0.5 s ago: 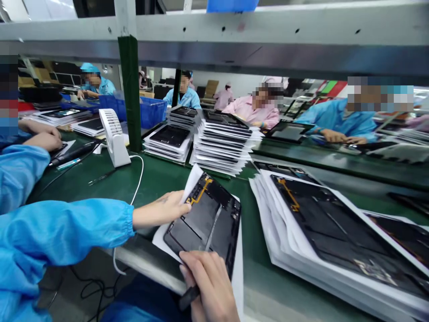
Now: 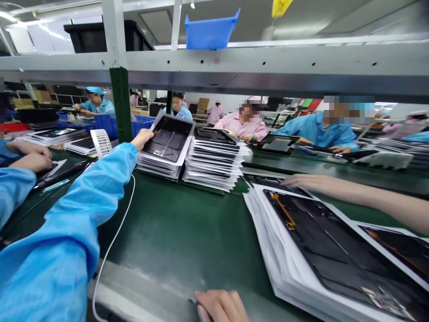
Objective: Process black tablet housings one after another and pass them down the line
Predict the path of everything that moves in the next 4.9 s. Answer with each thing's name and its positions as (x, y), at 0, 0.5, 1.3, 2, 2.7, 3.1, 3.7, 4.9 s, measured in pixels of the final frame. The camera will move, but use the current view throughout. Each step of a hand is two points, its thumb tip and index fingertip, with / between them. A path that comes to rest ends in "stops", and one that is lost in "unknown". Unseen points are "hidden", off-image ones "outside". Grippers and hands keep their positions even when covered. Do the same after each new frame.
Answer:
black tablet housing on white sheet: (168, 139) (165, 154) stops
black tablet housing on white sheet: (339, 250) (339, 250) (339, 250) (323, 242) (318, 228) (238, 243) (200, 264) (204, 268)
thin black pointed tool: outside outside (351, 316) (352, 313) (380, 321) outside outside outside
left hand: (161, 130)/(158, 129) (165, 136)/(163, 130) (192, 215)/(207, 215) (226, 236)/(252, 241) (320, 212)/(307, 233) (231, 224)/(224, 230) (167, 281)/(167, 279) (164, 296)/(169, 297)

